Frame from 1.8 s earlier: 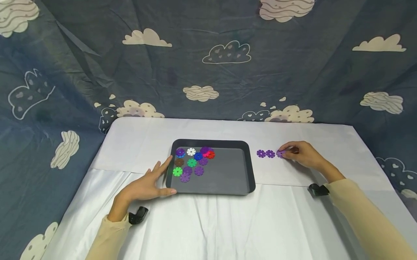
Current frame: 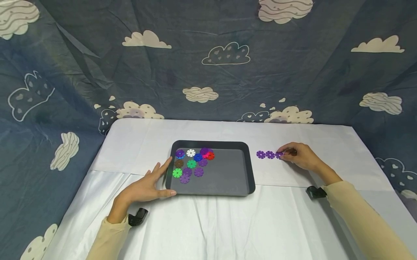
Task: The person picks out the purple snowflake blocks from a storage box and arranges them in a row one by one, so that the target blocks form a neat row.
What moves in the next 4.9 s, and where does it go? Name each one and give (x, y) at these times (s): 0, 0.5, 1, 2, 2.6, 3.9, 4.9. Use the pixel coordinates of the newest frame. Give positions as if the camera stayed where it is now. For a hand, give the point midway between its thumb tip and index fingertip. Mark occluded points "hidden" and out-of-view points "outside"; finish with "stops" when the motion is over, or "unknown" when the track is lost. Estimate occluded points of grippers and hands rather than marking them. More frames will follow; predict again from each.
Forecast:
right hand: (285, 154) (284, 154) (285, 152) (265, 147) (239, 151) (206, 169) (204, 173)

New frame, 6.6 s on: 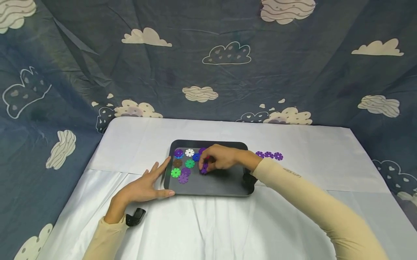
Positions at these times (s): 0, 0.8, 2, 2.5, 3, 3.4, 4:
purple snowflake block: (204, 168) (225, 154) (262, 149) (278, 151) (287, 154) stops
right hand: (210, 170) (229, 156) (267, 149) (283, 150) (291, 153) stops

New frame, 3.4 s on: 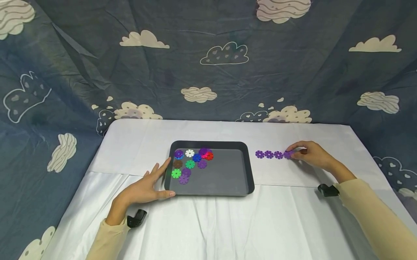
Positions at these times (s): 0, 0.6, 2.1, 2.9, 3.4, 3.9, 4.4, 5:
right hand: (293, 153) (293, 154) (293, 154) (286, 148) (275, 148) (261, 146) (245, 150) (221, 157)

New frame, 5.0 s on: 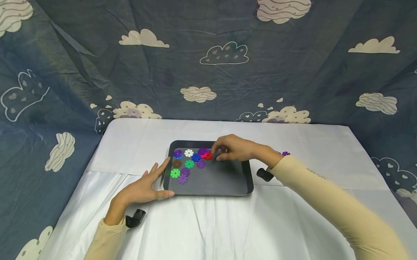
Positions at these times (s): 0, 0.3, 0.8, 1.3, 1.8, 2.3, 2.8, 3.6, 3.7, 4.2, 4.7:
purple snowflake block: (201, 164) (201, 164) (201, 164) (201, 164) (201, 164) (202, 165) (203, 163) (211, 153) (214, 151) (230, 138) (256, 138)
right hand: (220, 157) (213, 160) (208, 165) (207, 166) (207, 166) (209, 168) (209, 167) (215, 156) (218, 154) (235, 140) (260, 138)

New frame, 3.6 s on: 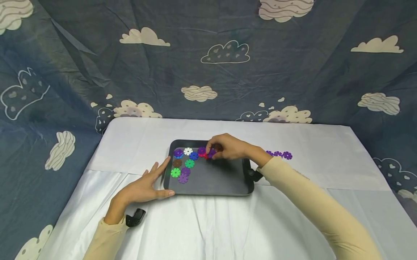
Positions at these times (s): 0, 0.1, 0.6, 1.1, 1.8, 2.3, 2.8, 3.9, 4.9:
purple snowflake block: (212, 153) (214, 150) (231, 138) (257, 137) (296, 144) (302, 151) (299, 155) stops
right hand: (216, 156) (219, 154) (235, 140) (261, 138) (300, 142) (306, 148) (303, 151) stops

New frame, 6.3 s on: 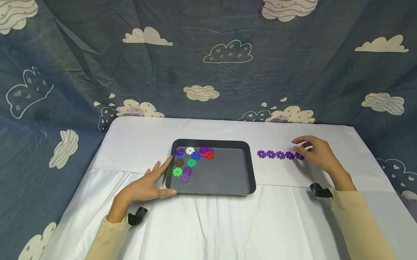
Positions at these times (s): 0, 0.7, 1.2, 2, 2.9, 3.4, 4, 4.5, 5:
right hand: (297, 145) (272, 140) (249, 139) (217, 146) (210, 154) (210, 155) (210, 156) (211, 157) (216, 155)

